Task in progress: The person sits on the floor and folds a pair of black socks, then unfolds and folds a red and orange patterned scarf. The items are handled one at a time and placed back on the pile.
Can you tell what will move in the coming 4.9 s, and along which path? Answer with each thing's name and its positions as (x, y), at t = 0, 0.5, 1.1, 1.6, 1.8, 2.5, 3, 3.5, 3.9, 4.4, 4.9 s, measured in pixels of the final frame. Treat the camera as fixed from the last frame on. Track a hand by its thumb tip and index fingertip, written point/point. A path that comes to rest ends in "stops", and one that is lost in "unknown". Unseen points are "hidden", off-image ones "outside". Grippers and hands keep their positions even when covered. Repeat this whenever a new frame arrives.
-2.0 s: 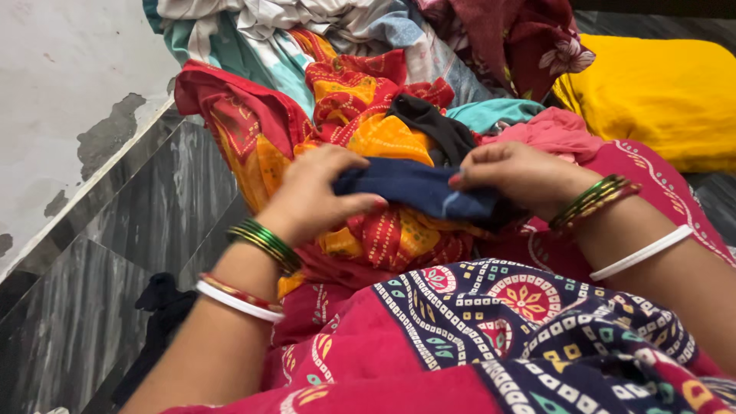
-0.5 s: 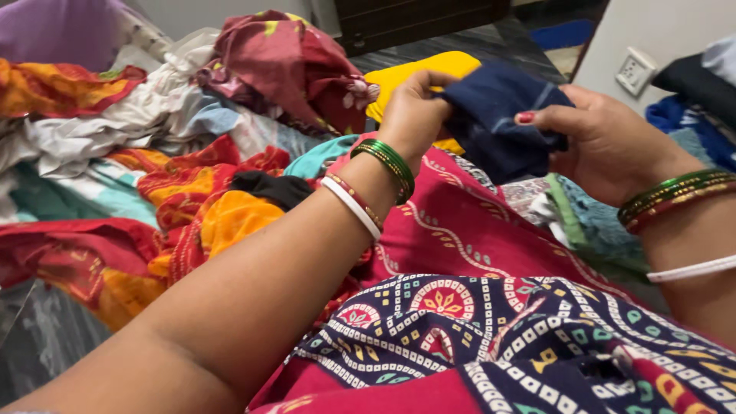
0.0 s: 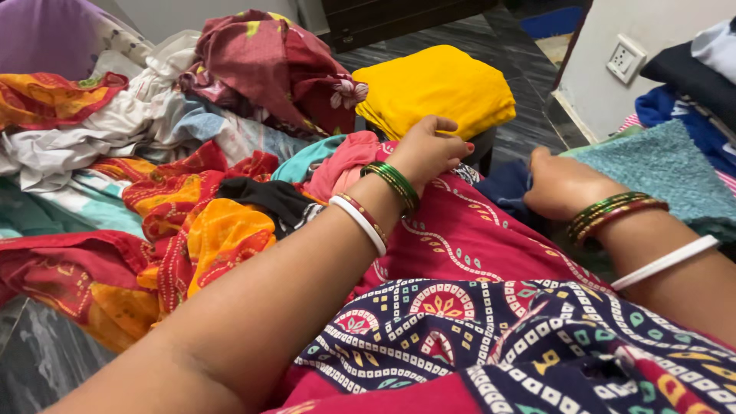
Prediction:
navy blue socks: (506, 187) (511, 198) (506, 208) (501, 221) (498, 227) stops
black sock with white band: (260, 197) (260, 197) (260, 197) (260, 197) (269, 201) (226, 177) (240, 188) (239, 184) (233, 192) (251, 212) (254, 221)
left hand: (467, 147)/(456, 129) (467, 147)/(455, 126) (389, 178)/(379, 156) (323, 247)/(317, 245) (290, 231)/(285, 234) (213, 177)/(214, 173) (236, 201)/(259, 195) (246, 204)/(259, 200) (237, 203)/(238, 210) (238, 209)/(231, 211) (244, 230)/(233, 218)
right hand: (534, 193)/(542, 166) (520, 197)/(526, 166) (483, 223)/(484, 211) (345, 214)/(342, 212) (354, 245)/(324, 233) (232, 203)/(228, 190) (253, 229)/(255, 207) (259, 227)/(265, 208) (259, 216)/(266, 204) (276, 194)/(283, 184) (261, 229)/(261, 210)

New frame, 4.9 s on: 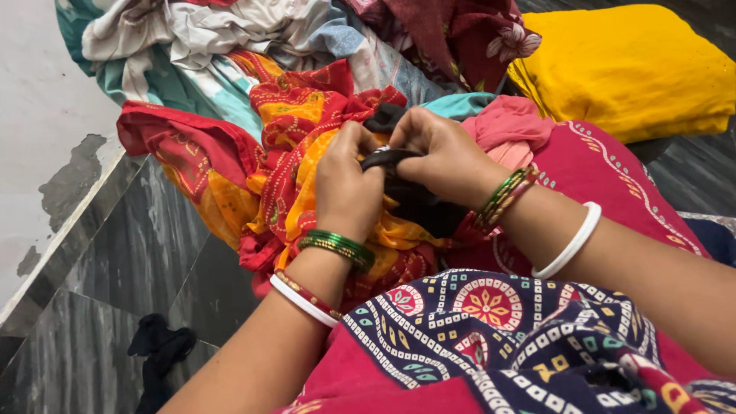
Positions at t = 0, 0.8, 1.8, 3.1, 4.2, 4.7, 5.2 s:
black sock with white band: (389, 155) (393, 140) (396, 152) (390, 148) (383, 148) (383, 147) (395, 148)
left hand: (372, 162)/(367, 146) (380, 142)/(375, 132) (390, 158)/(375, 158) (362, 157)/(368, 136) (351, 160)/(351, 141) (346, 153)/(347, 141) (387, 155)/(403, 133)
right hand: (389, 165)/(394, 145) (415, 151)/(421, 134) (407, 154)/(409, 144) (402, 143)/(400, 137) (386, 159)/(397, 140) (390, 152)/(380, 141) (410, 134)/(407, 131)

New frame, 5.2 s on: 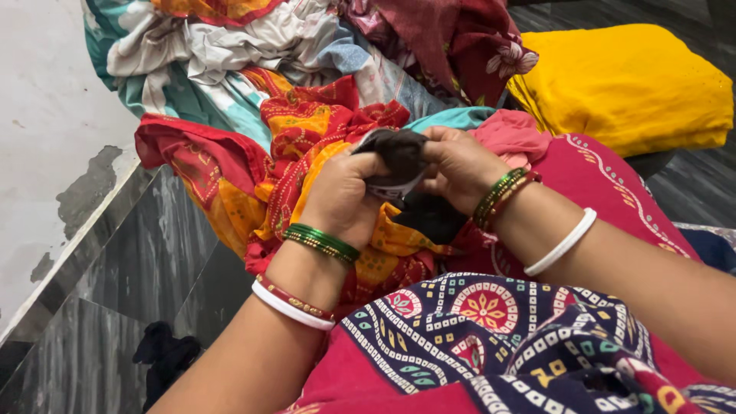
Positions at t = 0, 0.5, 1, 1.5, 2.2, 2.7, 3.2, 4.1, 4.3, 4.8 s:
black sock with white band: (394, 156) (392, 111) (397, 150) (376, 130) (368, 126) (359, 145) (357, 149) (301, 166) stops
black sock with white band: (432, 216) (432, 216) (432, 216) (432, 216) (432, 216) (432, 216) (424, 201) (386, 146) (367, 146) (370, 142)
left hand: (387, 163)/(403, 142) (367, 111)/(403, 100) (406, 179)/(423, 152) (272, 134)/(275, 132) (286, 147)/(276, 166) (282, 136)/(285, 129) (279, 147)/(247, 133) (337, 86)/(341, 81) (286, 72)/(286, 68) (345, 129)/(318, 112)
right hand: (409, 143)/(407, 140) (413, 133)/(388, 154) (426, 118)/(420, 123) (482, 86)/(486, 90) (473, 97)/(485, 76) (466, 104)/(460, 92) (423, 165)/(431, 159) (415, 150)/(400, 130) (406, 171)/(383, 159) (449, 94)/(443, 96)

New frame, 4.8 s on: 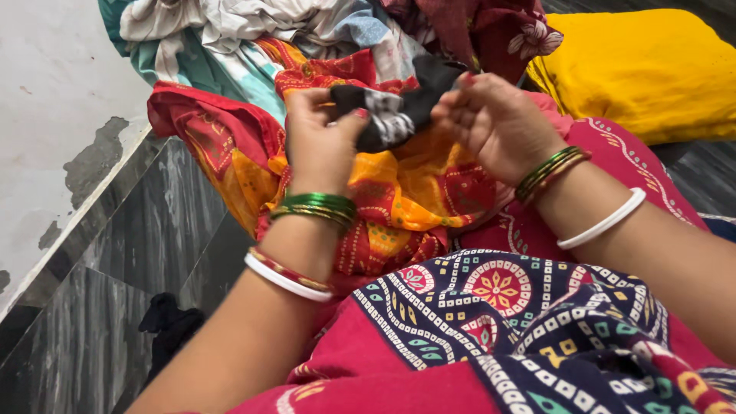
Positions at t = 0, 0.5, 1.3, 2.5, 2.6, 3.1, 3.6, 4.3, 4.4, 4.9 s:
black sock with white band: (403, 106) (440, 98) (437, 114) (429, 123) (423, 124) (434, 122) (407, 128) (426, 116) (435, 108) (424, 88)
left hand: (364, 107)/(336, 89) (410, 122)/(404, 112) (388, 125)/(394, 102) (392, 136)/(392, 114) (384, 139)/(389, 117) (400, 138)/(396, 116) (370, 144)/(370, 123) (412, 134)/(423, 108) (421, 129)/(434, 108) (380, 80)/(422, 71)
right hand: (475, 74)/(467, 77) (423, 133)/(420, 120) (428, 125)/(450, 111) (421, 133)/(430, 121) (415, 135)/(432, 123) (434, 128)/(433, 116) (417, 143)/(405, 132) (439, 116)/(434, 113) (443, 120)/(432, 119) (447, 110)/(426, 137)

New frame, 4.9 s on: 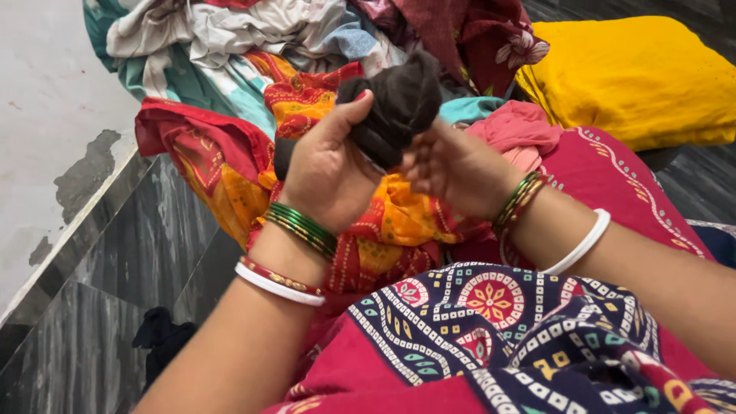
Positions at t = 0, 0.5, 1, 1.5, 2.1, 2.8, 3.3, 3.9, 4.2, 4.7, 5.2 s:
black sock with white band: (284, 158) (284, 158) (284, 158) (284, 158) (284, 158) (284, 158) (284, 158) (284, 158) (342, 160) (356, 154) (376, 144)
black sock with white band: (394, 107) (391, 121) (402, 102) (379, 88) (390, 132) (383, 157) (355, 122) (361, 142) (367, 143) (391, 132) (445, 115)
left hand: (359, 92)/(401, 82) (400, 150)/(415, 131) (296, 114)/(287, 109) (222, 100)/(256, 92) (311, 158)/(300, 144) (285, 164)/(296, 155) (256, 122)/(259, 106) (302, 177)/(284, 155) (295, 142)/(279, 112) (365, 152)/(359, 136) (432, 100)/(440, 54)
right hand: (430, 117)/(411, 144) (422, 108)/(405, 122) (505, 49)/(495, 56) (514, 53)/(511, 65) (477, 68)/(466, 74) (473, 98)/(477, 88) (451, 65)/(455, 54) (417, 100)/(418, 85) (416, 113)/(418, 100) (426, 78)/(432, 70) (407, 102)/(376, 101)

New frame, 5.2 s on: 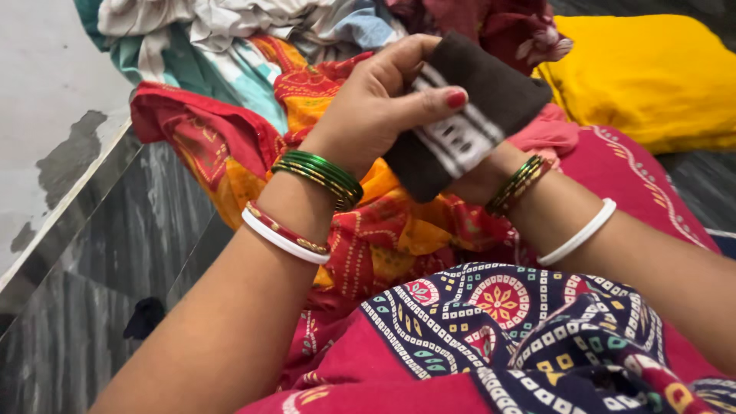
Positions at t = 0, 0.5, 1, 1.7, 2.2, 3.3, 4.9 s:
black sock with white band: (469, 117) (632, 97) (702, 211) hidden hidden hidden hidden
black sock with white band: (466, 115) (607, 96) (694, 208) hidden hidden hidden hidden
red and orange patterned scarf: (362, 205) (362, 205) (362, 205) (362, 205) (330, 183) (291, 209) (242, 167)
left hand: (458, 98)/(468, 53) (612, 109)/(611, 41) (719, 121)/(682, 67) (522, 109)/(493, 57) (321, 187)/(329, 175) (408, 210)/(395, 154) (67, 143)/(24, 68)
right hand: (428, 100)/(396, 97) (660, 92)/(629, 69) (711, 222)/outside (651, 170)/(661, 170) (369, 195)/(356, 144) (381, 157)/(378, 161) (349, 10)/outside

